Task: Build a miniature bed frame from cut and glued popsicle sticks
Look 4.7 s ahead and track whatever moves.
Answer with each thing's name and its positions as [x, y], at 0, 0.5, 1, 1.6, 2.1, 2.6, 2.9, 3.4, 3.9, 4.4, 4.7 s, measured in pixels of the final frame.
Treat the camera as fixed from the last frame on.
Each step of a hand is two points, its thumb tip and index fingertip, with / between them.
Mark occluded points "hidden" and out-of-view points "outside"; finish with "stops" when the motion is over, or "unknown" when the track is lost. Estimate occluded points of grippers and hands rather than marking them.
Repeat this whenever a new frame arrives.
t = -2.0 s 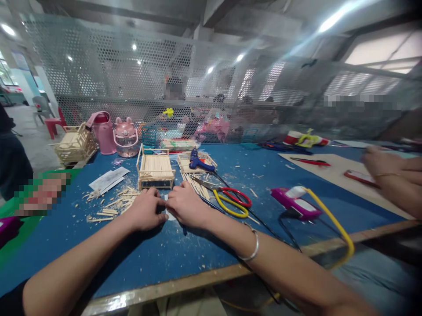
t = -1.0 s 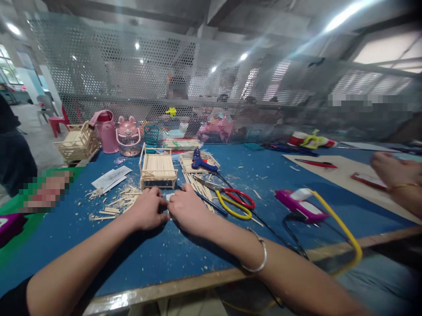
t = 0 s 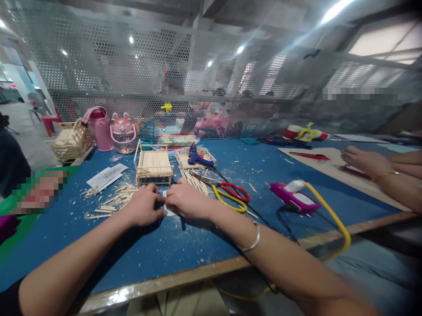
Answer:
left hand: [166, 211]/[166, 206] [165, 211]/[167, 206] [172, 200]/[169, 201] [169, 189]/[170, 196] [169, 193]/[163, 200] [163, 193]/[168, 188] [167, 193]/[170, 196] [166, 195]/[168, 184] [165, 209]/[164, 178] stops
right hand: [167, 207]/[171, 209] [169, 206]/[172, 209] [166, 196]/[165, 198] [175, 175]/[167, 177] [171, 185]/[169, 187] [172, 189]/[173, 185] [169, 193]/[170, 185] [170, 191]/[169, 193] [169, 203]/[170, 207] [167, 201]/[170, 204] [169, 205]/[171, 207]

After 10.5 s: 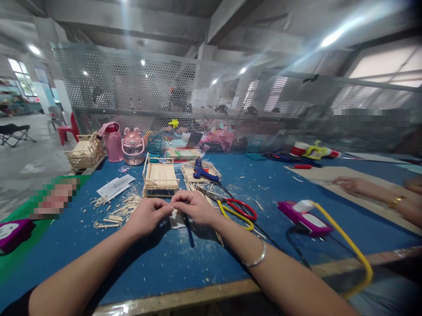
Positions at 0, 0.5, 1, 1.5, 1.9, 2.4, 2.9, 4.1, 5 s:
left hand: [173, 207]/[173, 216] [175, 203]/[173, 210] [176, 205]/[174, 210] [172, 206]/[173, 208] [172, 205]/[174, 208] [169, 204]/[172, 206] [172, 223]/[170, 190] stops
right hand: [172, 205]/[171, 209] [176, 199]/[170, 194] [172, 205]/[171, 206] [172, 204]/[171, 206] [174, 202]/[170, 204] [174, 201]/[171, 205] [172, 213]/[173, 214] [174, 215]/[176, 220] [176, 220]/[176, 218]

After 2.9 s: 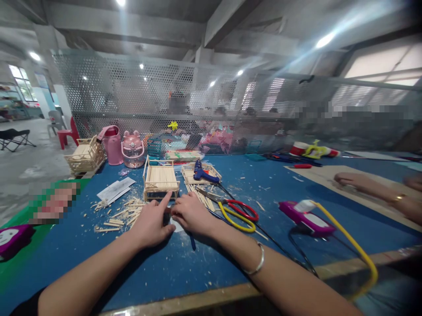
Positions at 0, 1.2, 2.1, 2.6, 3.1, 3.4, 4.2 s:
left hand: [173, 226]/[170, 192] [173, 225]/[170, 194] [173, 225]/[169, 194] [172, 225]/[170, 195] [172, 225]/[170, 195] [172, 225]/[171, 196] [178, 218]/[173, 221]
right hand: [173, 216]/[173, 217] [175, 218]/[177, 222] [177, 223]/[177, 220] [176, 218]/[177, 220] [176, 221]/[178, 222] [177, 223]/[179, 225] [177, 215]/[176, 221]

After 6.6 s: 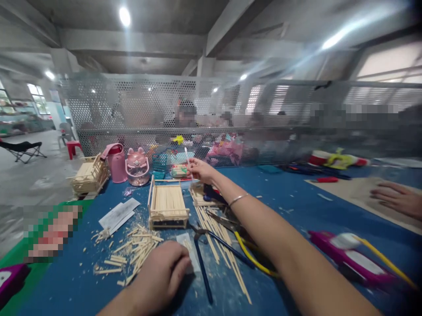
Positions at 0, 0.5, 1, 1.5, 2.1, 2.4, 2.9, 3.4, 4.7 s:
blue hot glue gun: [210, 190] [212, 194] [233, 182] [216, 193] [210, 191] [209, 190] [212, 190] [214, 191] [210, 191]
translucent glue stick: [188, 161] [213, 169] [255, 183] [248, 192] [239, 205] [243, 209] [251, 214] [250, 216] [243, 204]
left hand: [186, 257]/[187, 266] [181, 249]/[179, 266] [219, 241]/[204, 244] [222, 203]/[210, 212] [218, 207]/[207, 214] [215, 211]/[207, 217] [217, 213]/[210, 220] stops
right hand: [188, 170]/[186, 162] [222, 205]/[222, 199] [242, 190]/[242, 200] [216, 208]/[211, 207] [252, 216]/[238, 209] [254, 217]/[242, 208] [258, 219]/[251, 217] [255, 219]/[252, 230] [248, 209]/[242, 204]

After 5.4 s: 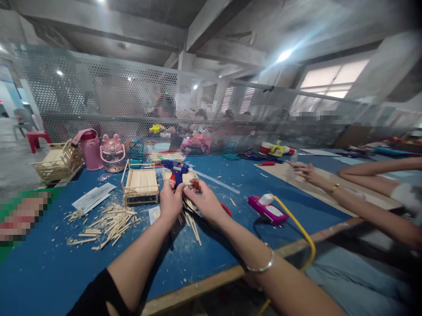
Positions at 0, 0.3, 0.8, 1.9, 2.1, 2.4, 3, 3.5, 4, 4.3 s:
translucent glue stick: [214, 181] [221, 187] [193, 197] hidden hidden hidden hidden hidden hidden hidden
short wooden stick piece: hidden hidden hidden [150, 204] [150, 191] [149, 185] [151, 183] [152, 184] stops
left hand: [180, 185]/[175, 189] [183, 188]/[179, 190] [161, 208]/[163, 221] [151, 206]/[153, 209] [146, 204]/[145, 193] [139, 191]/[144, 166] [145, 189]/[156, 165] stops
right hand: [185, 188]/[188, 184] [180, 181]/[177, 179] [189, 174]/[186, 168] [151, 203]/[150, 209] [151, 190]/[150, 194] [149, 187]/[148, 191] [149, 189]/[149, 192] [166, 184]/[162, 171] [152, 191]/[151, 188] [151, 189]/[148, 191]

